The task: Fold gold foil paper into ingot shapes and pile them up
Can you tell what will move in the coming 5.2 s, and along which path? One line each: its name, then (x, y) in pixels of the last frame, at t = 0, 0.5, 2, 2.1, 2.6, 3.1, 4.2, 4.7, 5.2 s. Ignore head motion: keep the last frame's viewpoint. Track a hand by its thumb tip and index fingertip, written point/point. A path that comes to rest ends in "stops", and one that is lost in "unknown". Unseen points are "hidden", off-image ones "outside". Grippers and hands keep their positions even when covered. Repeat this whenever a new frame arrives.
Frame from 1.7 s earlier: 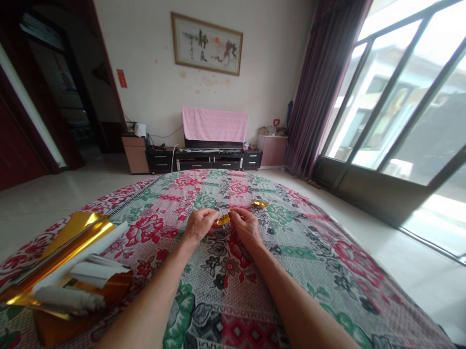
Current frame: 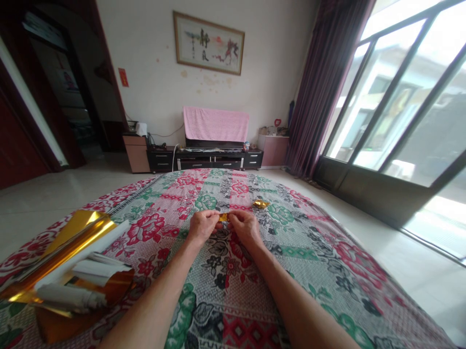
folded gold foil ingot: (224, 217) (224, 219) (223, 219) (222, 219) (222, 219) (223, 219) (222, 216) (228, 214) (255, 209)
left hand: (218, 216)/(221, 214) (219, 217)/(223, 215) (218, 219)/(222, 216) (218, 219)/(222, 215) (219, 219)/(223, 215) (220, 218)/(222, 215) (216, 217)/(219, 215) (215, 211)/(217, 215) (218, 226)/(221, 223)
right hand: (231, 215)/(227, 216) (231, 216)/(227, 218) (230, 216)/(227, 220) (230, 217)/(226, 220) (230, 216)/(226, 220) (231, 215)/(226, 219) (234, 216)/(229, 212) (241, 213)/(236, 214) (266, 212)/(262, 214)

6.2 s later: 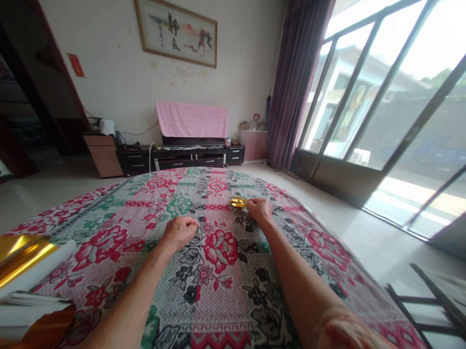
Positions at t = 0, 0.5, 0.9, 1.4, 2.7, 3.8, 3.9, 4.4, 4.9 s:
gold foil sheet: hidden hidden hidden hidden (72, 314) (174, 234) (178, 237) (187, 236) (190, 229)
left hand: (193, 227)/(199, 227) (196, 225)/(200, 226) (205, 222)/(210, 222) (173, 238)/(177, 240) (54, 290)/(64, 297) (169, 232)/(166, 229) (174, 234)/(175, 233) (186, 226)/(186, 220) (182, 228)/(183, 216)
right hand: (251, 203)/(246, 202) (250, 202)/(246, 204) (246, 192)/(242, 200) (182, 231)/(173, 233) (90, 296)/(81, 307) (187, 226)/(182, 229) (190, 224)/(185, 227) (191, 223)/(189, 223) (194, 222)/(192, 228)

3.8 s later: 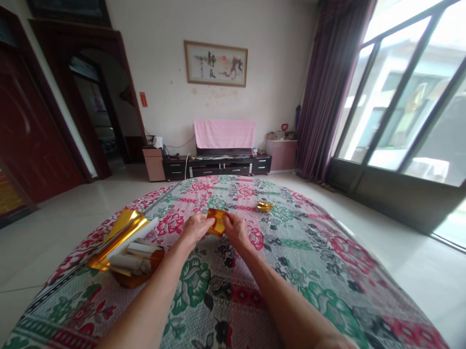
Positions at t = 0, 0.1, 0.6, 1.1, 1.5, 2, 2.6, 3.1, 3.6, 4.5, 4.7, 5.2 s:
gold foil sheet: (216, 222) (219, 224) (224, 225) (226, 220) (230, 221) (223, 219) (223, 220) (222, 219) (225, 213) stops
left hand: (213, 219)/(210, 219) (216, 221)/(216, 222) (224, 218)/(223, 214) (221, 218)/(221, 211) (225, 225)/(226, 210) (220, 220)/(219, 209) (220, 222)/(222, 212) (219, 221)/(220, 211) (223, 223)/(224, 214) stops
right hand: (226, 216)/(221, 220) (228, 216)/(223, 218) (228, 216)/(226, 216) (230, 215)/(228, 220) (234, 213)/(231, 214) (228, 224)/(226, 214) (230, 225)/(227, 213) (228, 224)/(225, 215) (229, 221)/(228, 213) (227, 220)/(226, 216) stops

